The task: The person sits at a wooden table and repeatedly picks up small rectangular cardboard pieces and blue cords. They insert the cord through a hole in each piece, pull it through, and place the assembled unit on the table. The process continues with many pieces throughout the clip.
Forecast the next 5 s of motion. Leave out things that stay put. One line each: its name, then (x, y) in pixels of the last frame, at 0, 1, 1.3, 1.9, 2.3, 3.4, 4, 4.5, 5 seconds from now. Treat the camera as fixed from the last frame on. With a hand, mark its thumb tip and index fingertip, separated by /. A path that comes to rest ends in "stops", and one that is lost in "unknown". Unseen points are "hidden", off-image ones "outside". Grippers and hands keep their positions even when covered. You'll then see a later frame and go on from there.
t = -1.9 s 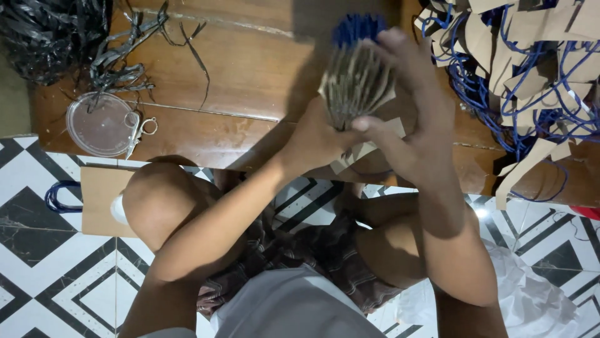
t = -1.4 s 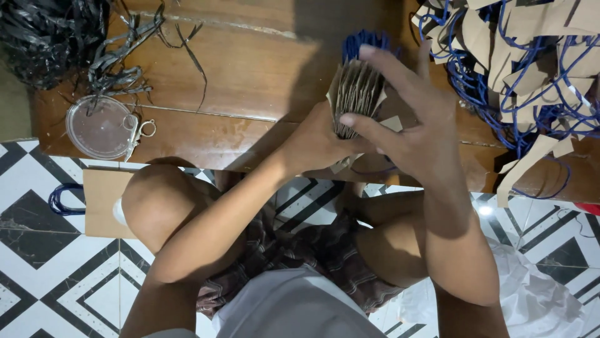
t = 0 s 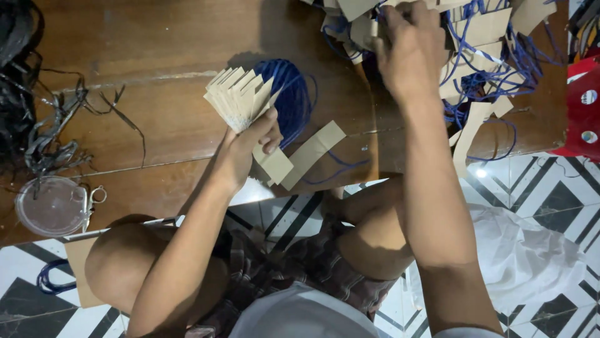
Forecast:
bundle of cardboard strips with blue cords: (251, 120) (223, 101) (221, 99) (243, 103) (240, 107) (227, 120) (255, 134) stops
cardboard strip with blue cord: hidden (250, 94) (252, 78) (269, 121) (256, 124) (232, 134) (256, 157) stops
left hand: (272, 116)/(276, 113) (216, 90)/(259, 83) (253, 110)/(230, 82) (249, 100)/(247, 86) (246, 113)/(259, 83) (215, 143)/(256, 115) (257, 175)/(281, 140) (253, 178)/(284, 120) (257, 168)/(287, 140)
right hand: (378, 43)/(388, 8) (297, 124)/(267, 119) (286, 123)/(279, 121) (261, 113)/(281, 106) (264, 102)/(290, 66) (287, 82)/(295, 60) (325, 105)/(298, 80) (316, 109)/(315, 106) (311, 116)/(320, 122)

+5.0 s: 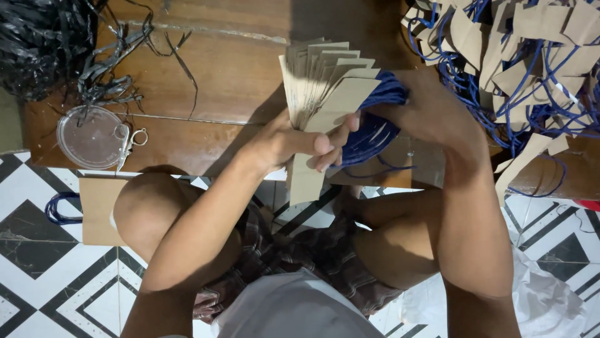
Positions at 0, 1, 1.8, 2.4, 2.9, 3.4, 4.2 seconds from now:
bundle of cardboard strips with blue cords: (319, 113) (338, 95) (316, 92) (310, 85) (310, 87) (291, 77) (271, 62)
cardboard strip with blue cord: hidden hidden hidden hidden hidden (399, 43) (364, 34)
left hand: (328, 145)/(356, 126) (359, 151)/(360, 104) (338, 97)/(342, 93) (330, 82)/(337, 77) (330, 89)/(333, 82) (313, 74)/(316, 64) (300, 55)/(294, 40)
right hand: (374, 109)/(381, 117) (334, 116)/(340, 53) (425, 68)/(436, 45) (469, 72)/(466, 54) (439, 86)/(449, 71) (496, 30)/(491, 20) (380, 99)/(374, 53)

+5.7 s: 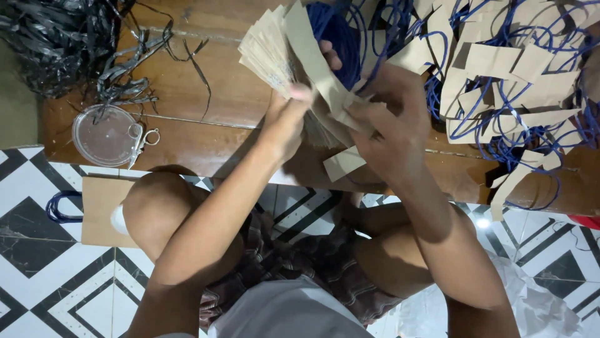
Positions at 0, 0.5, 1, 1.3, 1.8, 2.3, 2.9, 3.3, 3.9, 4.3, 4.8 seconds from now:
bundle of cardboard strips with blue cords: (289, 77) (289, 74) (293, 78) (309, 76) (348, 114) (311, 94) (275, 83) (266, 69) (269, 68) (287, 69) (335, 109)
cardboard strip with blue cord: (321, 69) (307, 86) (307, 88) hidden hidden hidden hidden hidden hidden hidden hidden
left hand: (314, 90)/(324, 47) (305, 83)/(316, 49) (311, 90)/(315, 57) (340, 112)/(311, 58) (347, 155)/(352, 115) (327, 123)/(336, 99) (296, 71)/(309, 73) (281, 68)/(278, 45) (298, 67)/(283, 44) (318, 93)/(305, 53) (322, 110)/(331, 82)
right hand: (342, 110)/(351, 107) (326, 138)/(324, 108) (362, 103)/(373, 80) (391, 84)/(412, 50) (324, 148)/(338, 95) (328, 147)/(391, 52) (316, 140)/(317, 131) (406, 83)/(351, 73) (320, 127)/(339, 83) (335, 128)/(371, 80) (315, 132)/(319, 95)

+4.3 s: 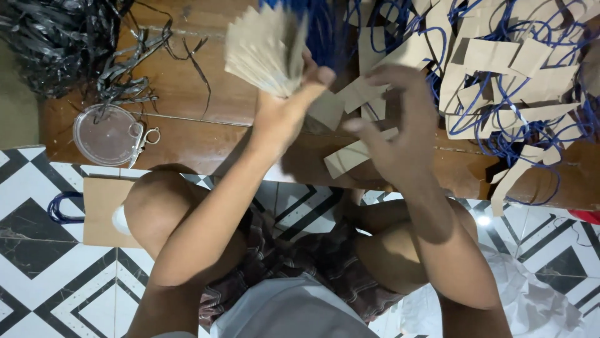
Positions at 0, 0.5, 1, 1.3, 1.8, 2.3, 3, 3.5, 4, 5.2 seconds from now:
bundle of cardboard strips with blue cords: (286, 68) (335, 108) (275, 65) (276, 65) (280, 70) (315, 107) (338, 123) (320, 98) (312, 98) (346, 131)
cardboard strip with blue cord: (382, 73) (382, 73) (382, 73) (386, 67) (433, 92) (344, 119) (356, 139) (339, 107) (331, 108) (368, 147)
left hand: (318, 91)/(304, 51) (321, 108)/(331, 80) (299, 46)/(301, 37) (299, 45)/(302, 34) (303, 42)/(312, 53) (327, 109)/(357, 103) (339, 166)/(360, 144) (332, 114)/(348, 107) (319, 118)/(349, 107) (342, 170)/(376, 156)
right hand: (335, 126)/(371, 77) (315, 130)/(319, 93) (409, 81)/(426, 62) (412, 72)/(413, 48) (460, 66)/(457, 58) (364, 96)/(354, 95) (381, 111)/(374, 102) (394, 91)/(400, 64) (403, 77)/(401, 74) (387, 113)/(379, 92)

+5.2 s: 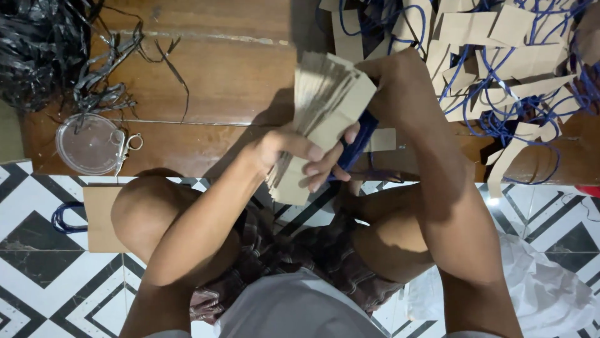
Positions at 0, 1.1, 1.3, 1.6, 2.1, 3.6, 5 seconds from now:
bundle of cardboard strips with blue cords: (321, 122) (266, 66) (267, 68) (265, 65) (273, 70) (330, 115) (236, 59)
cardboard strip with blue cord: (349, 42) (346, 51) (352, 79) (347, 73) (295, 63) hidden hidden
left hand: (315, 162)/(350, 145) (298, 72)/(299, 52) (291, 66)/(302, 54) (290, 64)/(297, 38) (300, 80)/(306, 57) (344, 167)/(348, 138) (267, 51)/(258, 47)
right hand: (364, 99)/(354, 78) (348, 88)/(355, 42) (371, 117)/(358, 68) (364, 112)/(369, 42) (305, 114)/(296, 62) (309, 127)/(301, 84) (387, 16)/(381, 7)

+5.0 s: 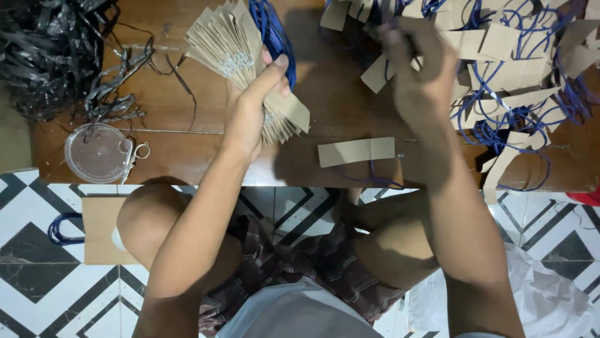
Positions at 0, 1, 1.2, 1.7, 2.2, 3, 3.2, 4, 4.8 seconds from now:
bundle of cardboard strips with blue cords: (251, 73) (239, 72) (236, 71) (245, 72) (245, 73) (244, 72) (251, 74) (269, 79) (302, 123)
cardboard strip with blue cord: hidden (296, 57) (295, 57) (296, 55) (299, 66) (302, 67) (305, 70) (323, 61) (311, 140)
left hand: (280, 66)/(272, 62) (292, 74)/(279, 59) (290, 72)/(277, 60) (295, 79)/(286, 76) (295, 84)/(286, 66) (295, 89)/(278, 51) (302, 86)/(282, 60) (290, 85)/(291, 67) (296, 148)/(335, 135)
right hand: (391, 36)/(385, 28) (420, 53)/(417, 53) (417, 64)/(419, 62) (406, 45)/(419, 32) (414, 72)/(415, 65) (417, 55)/(421, 39) (381, 57)/(395, 31) (322, 116)/(335, 70) (347, 96)/(332, 77)

